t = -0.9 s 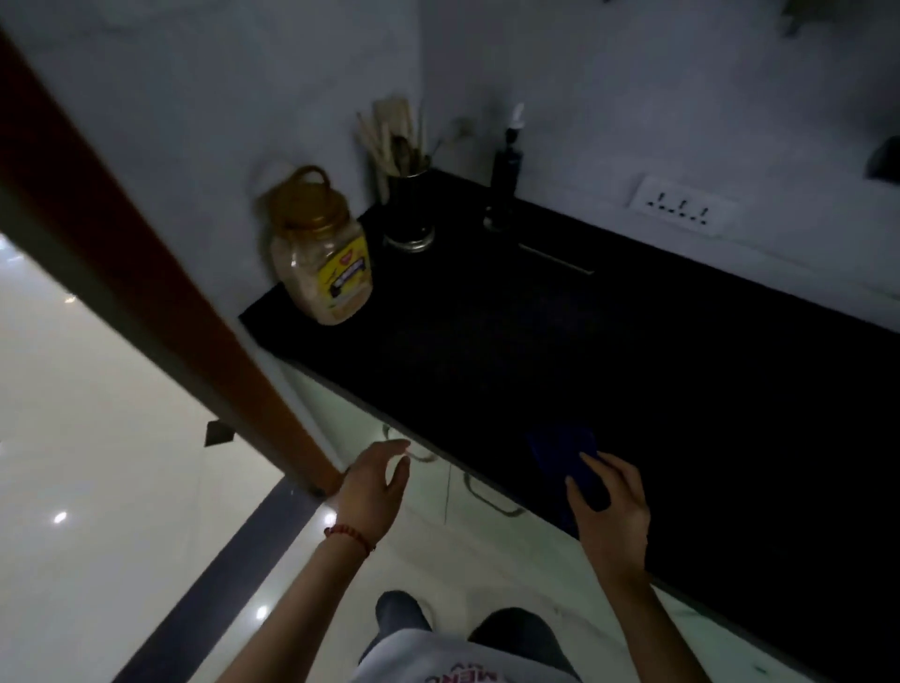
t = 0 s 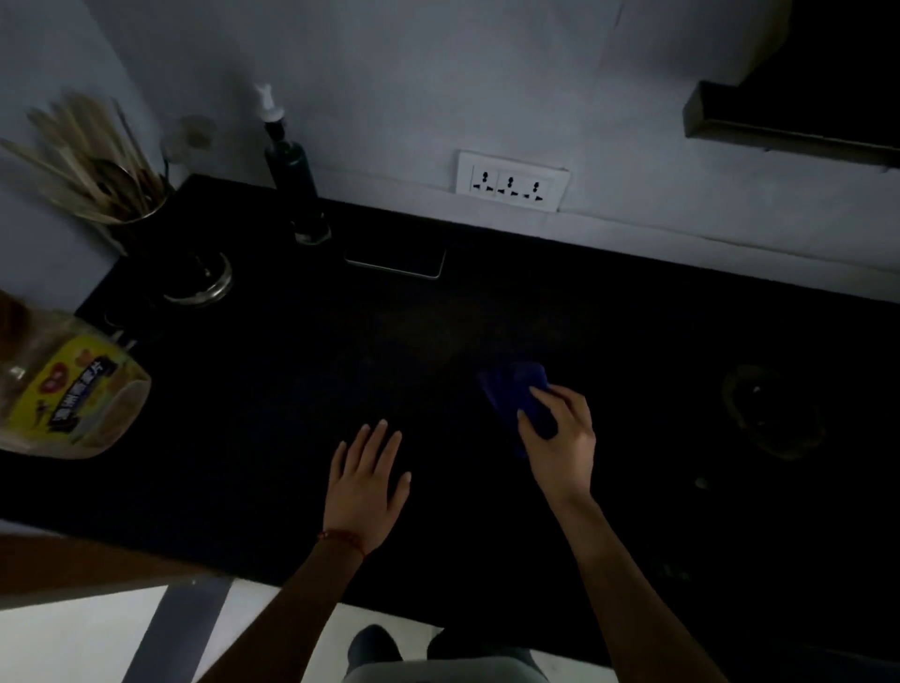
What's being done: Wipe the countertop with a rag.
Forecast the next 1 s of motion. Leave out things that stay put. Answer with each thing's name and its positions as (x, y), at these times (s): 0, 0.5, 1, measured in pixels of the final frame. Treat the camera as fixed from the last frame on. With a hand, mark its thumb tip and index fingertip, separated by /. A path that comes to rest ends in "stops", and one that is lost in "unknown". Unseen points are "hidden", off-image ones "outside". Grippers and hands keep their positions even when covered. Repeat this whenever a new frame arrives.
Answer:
blue rag: (517, 393) (471, 276) (491, 279)
right hand: (521, 413)/(531, 390) (476, 286)/(479, 267) (487, 293)/(498, 274)

